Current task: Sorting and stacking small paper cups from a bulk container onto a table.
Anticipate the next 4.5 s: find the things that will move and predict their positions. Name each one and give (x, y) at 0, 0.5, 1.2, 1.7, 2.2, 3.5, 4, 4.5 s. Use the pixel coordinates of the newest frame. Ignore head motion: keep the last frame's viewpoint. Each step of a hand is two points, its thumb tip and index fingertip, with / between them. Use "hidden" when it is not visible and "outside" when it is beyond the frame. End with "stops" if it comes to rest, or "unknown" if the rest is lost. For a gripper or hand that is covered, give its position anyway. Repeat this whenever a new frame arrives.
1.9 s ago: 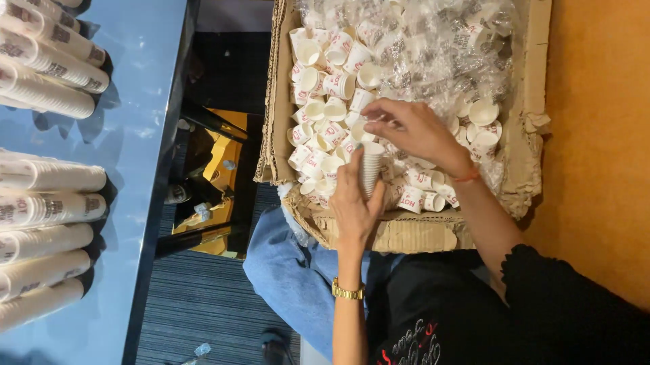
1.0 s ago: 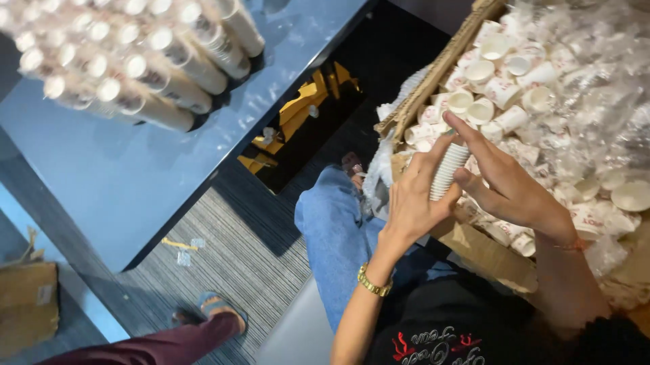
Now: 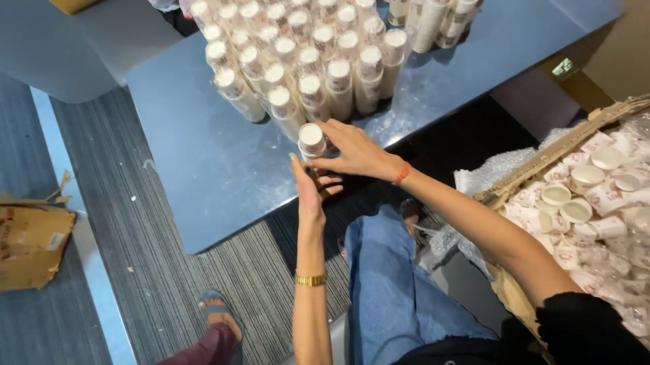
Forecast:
tall stack of paper cups: (313, 145) (285, 142) (268, 127) stops
small white paper cup: hidden hidden hidden hidden hidden (583, 218) (591, 250) (583, 249)
left hand: (291, 157)/(323, 155) (288, 173)/(284, 161) (396, 261)/(386, 237) (439, 330)/(429, 312) (362, 313)/(351, 303) (570, 260)/(562, 227) (563, 258)/(570, 230) (558, 266)/(570, 231)
right hand: (309, 165)/(309, 130) (284, 168)/(292, 135) (431, 227)/(418, 201) (528, 240)/(525, 213) (559, 235)/(559, 218) (594, 211)/(599, 208) (600, 246)/(598, 236) (600, 244)/(593, 234)

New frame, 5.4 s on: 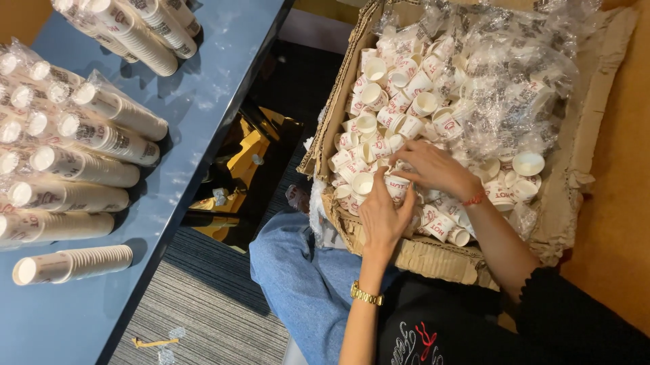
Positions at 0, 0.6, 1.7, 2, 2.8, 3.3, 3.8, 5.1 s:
short stack of paper cups: (396, 187) (389, 182) (385, 184) (381, 185) (382, 185) (384, 186) (393, 186) (384, 186)
small white paper cup: hidden hidden hidden hidden (395, 149) (396, 151) (396, 173) hidden
left hand: (411, 186)/(384, 164) (402, 179)/(377, 173) (393, 182)/(371, 157) (394, 181)/(377, 171) (394, 185)/(376, 164) (396, 185)/(374, 165) (404, 190)/(389, 166) (395, 184)/(373, 167)
right hand: (395, 174)/(393, 159) (415, 193)/(416, 186) (391, 194)/(385, 189) (393, 174)/(391, 156) (393, 159)/(385, 157) (407, 145)/(401, 139) (390, 169)/(388, 154) (405, 150)/(397, 143)

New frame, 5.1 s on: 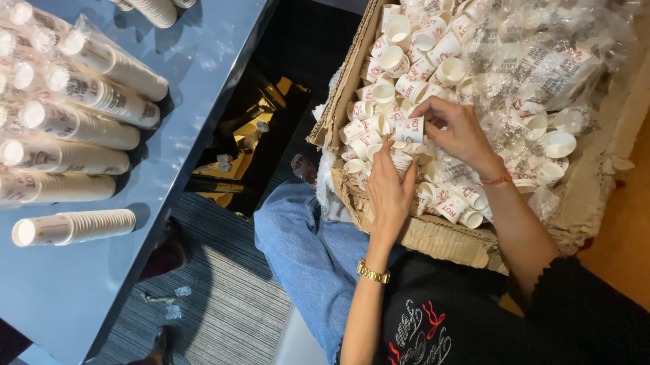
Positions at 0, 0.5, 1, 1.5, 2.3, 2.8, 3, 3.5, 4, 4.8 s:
short stack of paper cups: (400, 161) (400, 159) (410, 166) (411, 168) (396, 170) (401, 168) (394, 168) (399, 168) (417, 172) (407, 171)
small white paper cup: (409, 130) (403, 141) hidden hidden hidden hidden hidden hidden hidden hidden
small white paper cup: hidden hidden hidden hidden hidden hidden hidden (427, 133) (422, 160) hidden
left hand: (413, 160)/(390, 139) (414, 160)/(387, 138) (421, 168)/(401, 136) (429, 167)/(412, 143) (413, 160)/(380, 140) (414, 166)/(398, 144) (410, 158)/(391, 158) (414, 160)/(396, 157) (432, 174)/(407, 134) (423, 165)/(404, 159)
right hand: (426, 122)/(418, 114) (412, 134)/(410, 129) (414, 147)/(413, 142) (412, 157)/(406, 141) (416, 112)/(418, 111) (405, 161)/(404, 159) (410, 142)/(415, 139) (428, 126)/(423, 119) (430, 151)/(415, 144) (417, 136)/(412, 126)

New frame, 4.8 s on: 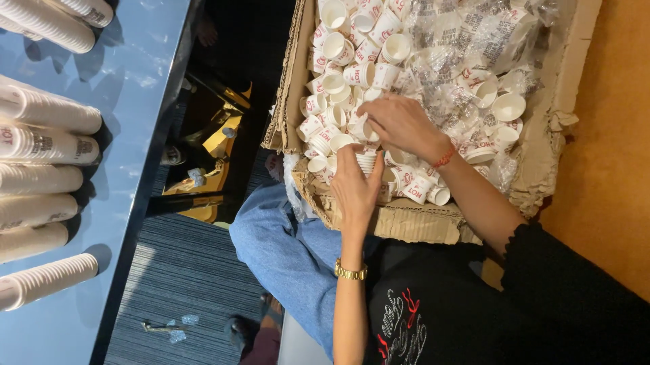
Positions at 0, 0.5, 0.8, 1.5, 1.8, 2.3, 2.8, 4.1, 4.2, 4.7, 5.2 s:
short stack of paper cups: (366, 162) (383, 155) (372, 154) (367, 155) (367, 155) (365, 155) (366, 155) (385, 164) (385, 167) (369, 170) (358, 164)
left hand: (381, 153)/(361, 151) (396, 159)/(367, 122) (391, 151)/(369, 130) (381, 144)/(364, 141) (382, 144)/(363, 141) (383, 144)/(364, 140) (384, 146)/(364, 140) (400, 166)/(386, 129) (396, 166)/(383, 131) (384, 162)/(361, 155) (375, 159)/(332, 141)
right hand: (372, 124)/(365, 115) (375, 142)/(374, 134) (400, 131)/(390, 125) (412, 144)/(414, 137) (409, 142)/(412, 137) (416, 135)/(414, 129) (414, 132)/(411, 118) (394, 154)/(393, 147) (386, 151)/(383, 142) (349, 125)/(350, 112) (357, 146)/(375, 140)

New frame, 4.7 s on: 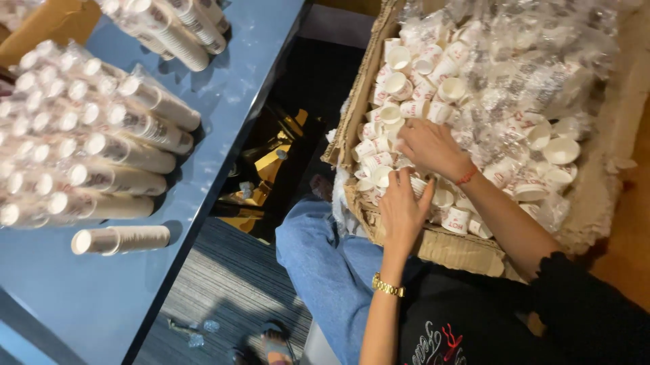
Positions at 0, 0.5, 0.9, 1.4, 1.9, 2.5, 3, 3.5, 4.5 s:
short stack of paper cups: (416, 187) (406, 179) (407, 184) (406, 182) (408, 183) (396, 183) (390, 181) (407, 182) (418, 185)
small white paper cup: hidden hidden hidden hidden hidden hidden (425, 169) (413, 162) hidden
left hand: (432, 180)/(410, 172) (424, 176)/(385, 156) (418, 180)/(391, 155) (420, 175)/(398, 167) (422, 177)/(400, 169) (412, 175)/(384, 164) (403, 173)/(376, 164) (421, 177)/(392, 160) (434, 182)/(415, 164)
right hand: (400, 146)/(402, 135) (407, 163)/(423, 162) (410, 179)/(425, 184) (429, 174)/(432, 171) (437, 201)/(437, 185) (425, 186)/(419, 170) (422, 165)/(422, 157) (420, 146)/(417, 140) (417, 171)/(418, 145)

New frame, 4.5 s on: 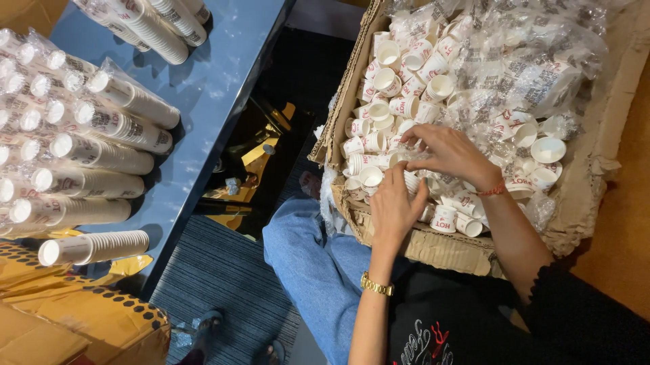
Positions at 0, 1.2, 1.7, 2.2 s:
small white paper cup: hidden (415, 139) (413, 160) (409, 161)
left hand: (425, 179)/(405, 162) (420, 178)/(383, 154) (419, 183)/(397, 152) (414, 179)/(392, 155)
right hand: (407, 168)/(409, 142) (415, 141)/(422, 122) (413, 170)/(404, 153) (414, 171)/(399, 151)

